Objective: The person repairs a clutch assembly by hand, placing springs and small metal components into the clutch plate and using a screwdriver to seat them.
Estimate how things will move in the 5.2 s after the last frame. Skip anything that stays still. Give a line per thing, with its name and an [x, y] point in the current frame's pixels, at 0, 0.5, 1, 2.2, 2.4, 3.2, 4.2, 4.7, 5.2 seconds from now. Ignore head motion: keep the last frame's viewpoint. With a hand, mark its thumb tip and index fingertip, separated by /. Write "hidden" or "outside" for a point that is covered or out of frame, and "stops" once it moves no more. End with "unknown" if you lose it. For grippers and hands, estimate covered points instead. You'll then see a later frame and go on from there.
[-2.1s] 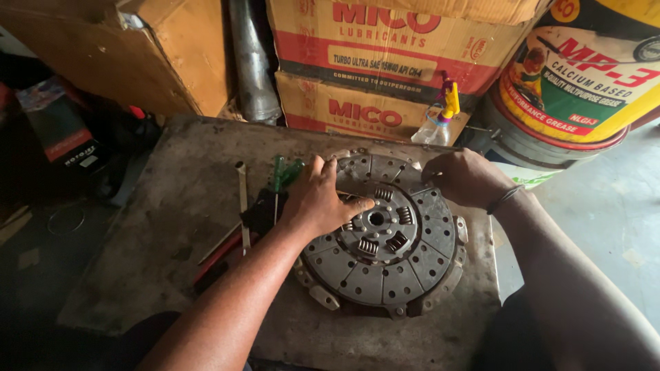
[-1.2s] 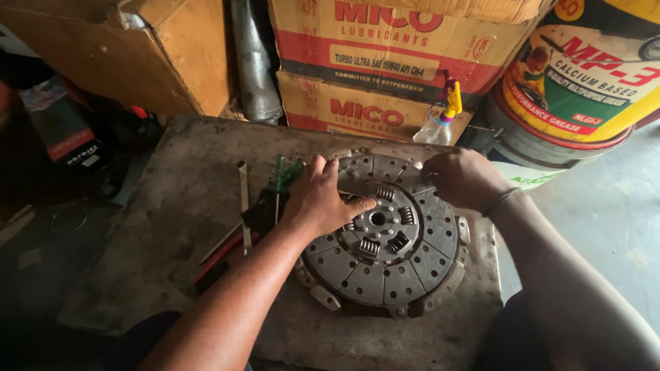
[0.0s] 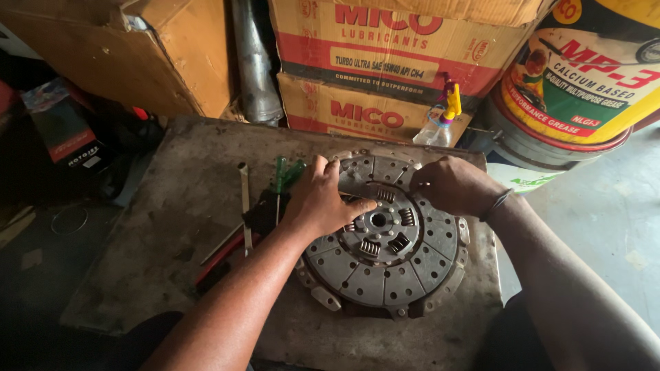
small thin metal tool: [420, 187] [418, 185] [417, 188] [418, 192] [419, 194] [417, 200] [427, 170] [430, 181] [423, 179]
left hand: [377, 207]/[332, 161] [376, 207]/[333, 160] [377, 207]/[333, 160] [380, 207]/[347, 146] [384, 206]/[356, 176] [412, 251]/[373, 223] [410, 250]/[365, 214] [404, 254]/[365, 215] [404, 255]/[365, 216]
right hand: [419, 191]/[412, 191] [423, 186]/[415, 187] [417, 190]/[414, 191] [418, 192]/[419, 196] [415, 198]/[419, 197] [423, 202]/[419, 202] [427, 172]/[425, 168] [432, 184]/[423, 181] [427, 181]/[423, 182]

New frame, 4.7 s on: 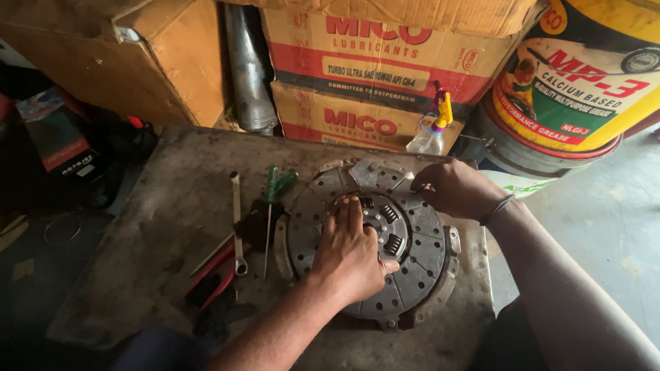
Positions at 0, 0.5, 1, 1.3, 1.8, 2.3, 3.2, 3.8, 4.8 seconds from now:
right hand: [424, 193]/[415, 190] [418, 190]/[415, 191] [411, 190]/[427, 191] [410, 190]/[425, 191] [418, 189]/[422, 187] [409, 182]/[420, 183] [422, 200]/[415, 193] [416, 190]/[426, 191] [417, 193]/[420, 190]

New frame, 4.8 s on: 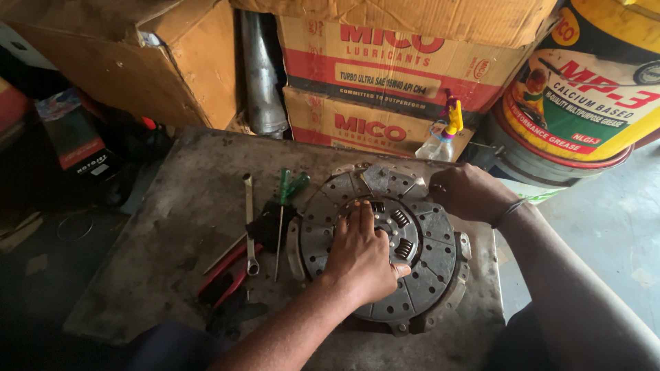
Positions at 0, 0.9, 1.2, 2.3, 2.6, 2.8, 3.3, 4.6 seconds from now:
small thin metal tool: [433, 189] [427, 193] [424, 193] [401, 186] [381, 193] [382, 195] [402, 193] [433, 188]
left hand: [407, 266]/[369, 225] [407, 265]/[368, 227] [407, 266]/[368, 227] [406, 197]/[398, 190] [382, 202]/[380, 195] [377, 198]/[374, 192] [395, 198]/[395, 199] [383, 282]/[373, 239]
right hand: [431, 197]/[434, 195] [431, 195]/[432, 194] [424, 195]/[440, 197] [408, 180]/[412, 209] [391, 190]/[382, 208] [395, 205]/[387, 182] [409, 203]/[404, 192] [434, 195]/[436, 193]

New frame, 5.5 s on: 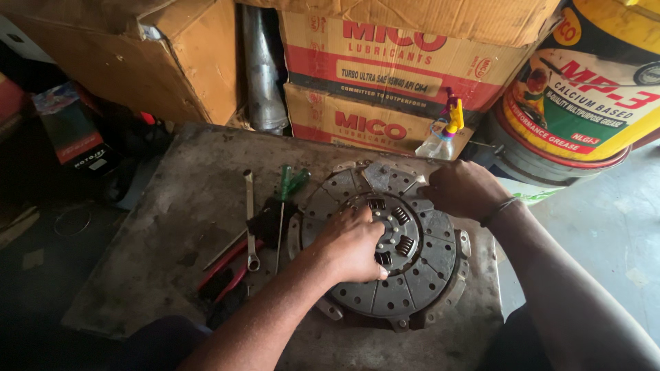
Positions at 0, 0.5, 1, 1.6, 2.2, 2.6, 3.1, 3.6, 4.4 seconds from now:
right hand: [422, 192]/[440, 195] [431, 192]/[433, 189] [437, 196]/[436, 194] [437, 195]/[433, 195] [437, 197]/[429, 194] [426, 197]/[439, 197] [425, 194]/[447, 201] [442, 187]/[427, 182] [423, 200]/[416, 199]

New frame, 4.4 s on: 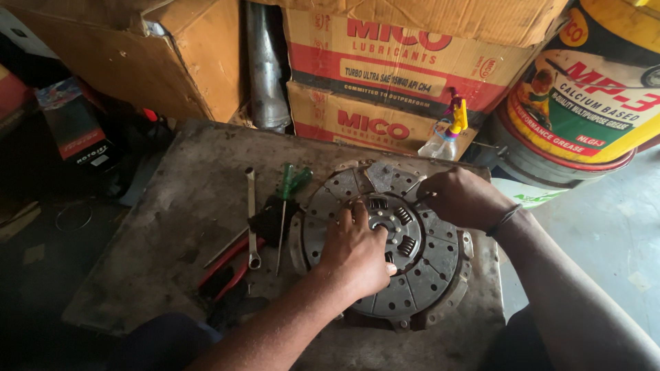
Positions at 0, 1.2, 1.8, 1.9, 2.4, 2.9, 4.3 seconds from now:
right hand: [427, 200]/[420, 198] [420, 202]/[434, 202] [418, 204]/[431, 204] [422, 201]/[420, 202] [420, 201]/[420, 202] [417, 204]/[416, 203] [427, 200]/[425, 195]

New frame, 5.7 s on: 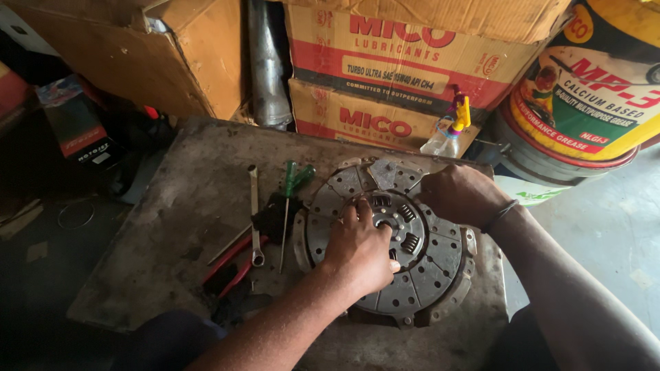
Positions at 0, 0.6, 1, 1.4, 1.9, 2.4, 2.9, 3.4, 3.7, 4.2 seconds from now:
small thin metal tool: [420, 195] [420, 193] [420, 196] [419, 192] [418, 190] [420, 195] [422, 198] [423, 199] [420, 192] [429, 181]
right hand: [421, 197]/[433, 198] [419, 198]/[434, 197] [423, 199]/[433, 197] [418, 200]/[430, 197] [418, 196]/[433, 201] [419, 199]/[433, 200] [429, 198]/[430, 197] [422, 199]/[429, 198] [414, 192]/[432, 202] [435, 185]/[426, 178]

